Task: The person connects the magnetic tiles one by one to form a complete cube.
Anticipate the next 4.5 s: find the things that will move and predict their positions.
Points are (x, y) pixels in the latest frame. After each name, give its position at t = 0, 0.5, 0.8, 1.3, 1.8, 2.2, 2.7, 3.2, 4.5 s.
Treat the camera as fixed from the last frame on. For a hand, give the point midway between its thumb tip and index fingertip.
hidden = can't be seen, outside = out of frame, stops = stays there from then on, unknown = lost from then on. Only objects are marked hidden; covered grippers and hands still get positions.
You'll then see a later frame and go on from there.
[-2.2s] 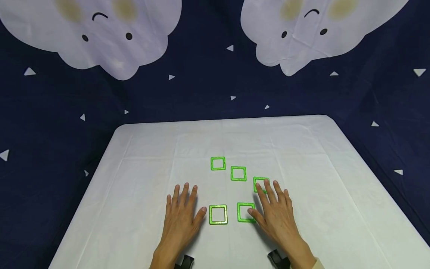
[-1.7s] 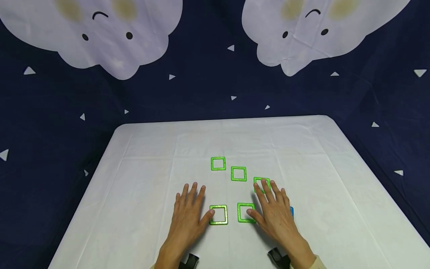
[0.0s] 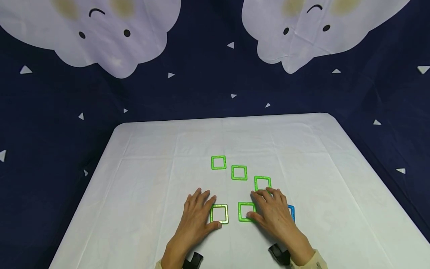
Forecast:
yellow-green square magnetic tile: (219, 214) (219, 214) (219, 214) (219, 214) (219, 214) (219, 214) (221, 215) (223, 214) (231, 215)
green square magnetic tile: (247, 211) (247, 211) (247, 211) (248, 211) (250, 214) (251, 214) (250, 214) (248, 211) (239, 197)
right hand: (251, 205) (251, 208) (252, 208) (253, 208) (255, 207) (256, 206) (255, 207) (256, 206) (249, 195)

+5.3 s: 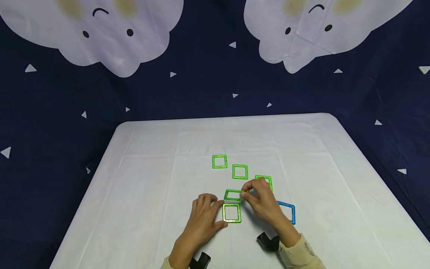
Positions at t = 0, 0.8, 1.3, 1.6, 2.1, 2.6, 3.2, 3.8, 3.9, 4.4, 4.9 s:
green square magnetic tile: (234, 195) (232, 198) (232, 198) (232, 198) (232, 198) (232, 198) (231, 199) (229, 199) (229, 199) (226, 200) (224, 202)
left hand: (226, 213) (226, 213) (225, 211) (224, 205) (226, 193) (227, 197) (226, 199) (224, 201) (224, 202) (221, 205) (220, 207)
right hand: (242, 194) (240, 196) (240, 197) (240, 197) (240, 197) (239, 198) (243, 193) (265, 181) (266, 180) (268, 179) (270, 179)

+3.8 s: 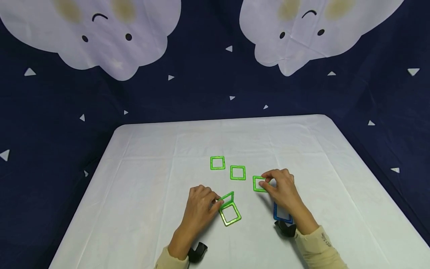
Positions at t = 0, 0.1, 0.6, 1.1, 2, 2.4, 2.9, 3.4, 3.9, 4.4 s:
green square magnetic tile: (261, 184) (261, 184) (261, 184) (261, 184) (262, 184) (263, 185) (261, 185) (258, 185) (256, 188) (251, 193)
right hand: (262, 181) (263, 180) (265, 179) (267, 179) (268, 180) (270, 179) (270, 181) (267, 184) (265, 187) (259, 194)

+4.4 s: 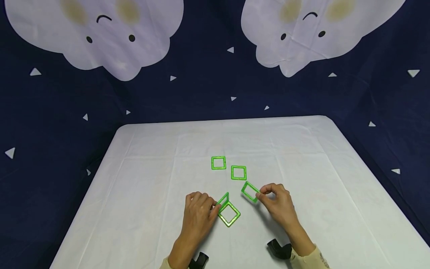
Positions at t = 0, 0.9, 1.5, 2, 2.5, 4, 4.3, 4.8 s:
green square magnetic tile: (251, 192) (245, 197) (241, 201) (237, 202) (235, 203) (234, 201) stops
left hand: (218, 206) (218, 206) (218, 205) (218, 206) (218, 205) (219, 199) (221, 196) (228, 194)
right hand: (260, 194) (253, 201) (248, 204) (245, 206) (242, 208) (242, 203) stops

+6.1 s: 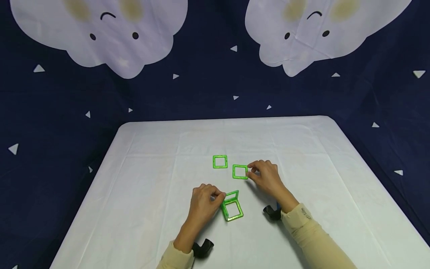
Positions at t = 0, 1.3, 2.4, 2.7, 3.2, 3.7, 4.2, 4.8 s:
green square magnetic tile: (241, 172) (240, 172) (241, 170) (242, 171) (243, 172) (243, 180) (241, 190) (239, 197)
right hand: (248, 171) (245, 169) (248, 167) (249, 167) (251, 172) (251, 183) (248, 196) (247, 202)

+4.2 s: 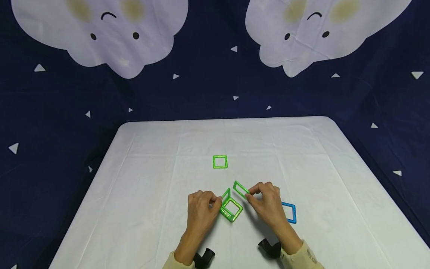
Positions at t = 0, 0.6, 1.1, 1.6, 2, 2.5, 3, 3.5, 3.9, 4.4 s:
green square magnetic tile: (241, 190) (239, 197) (238, 198) (238, 198) (238, 198) (238, 197) (236, 195) (235, 194) stops
left hand: (219, 202) (220, 202) (220, 202) (220, 199) (220, 200) (220, 199) (222, 193) (228, 200) stops
right hand: (248, 196) (247, 202) (245, 204) (245, 204) (245, 203) (245, 202) (244, 197) (243, 194) (241, 192) (243, 182)

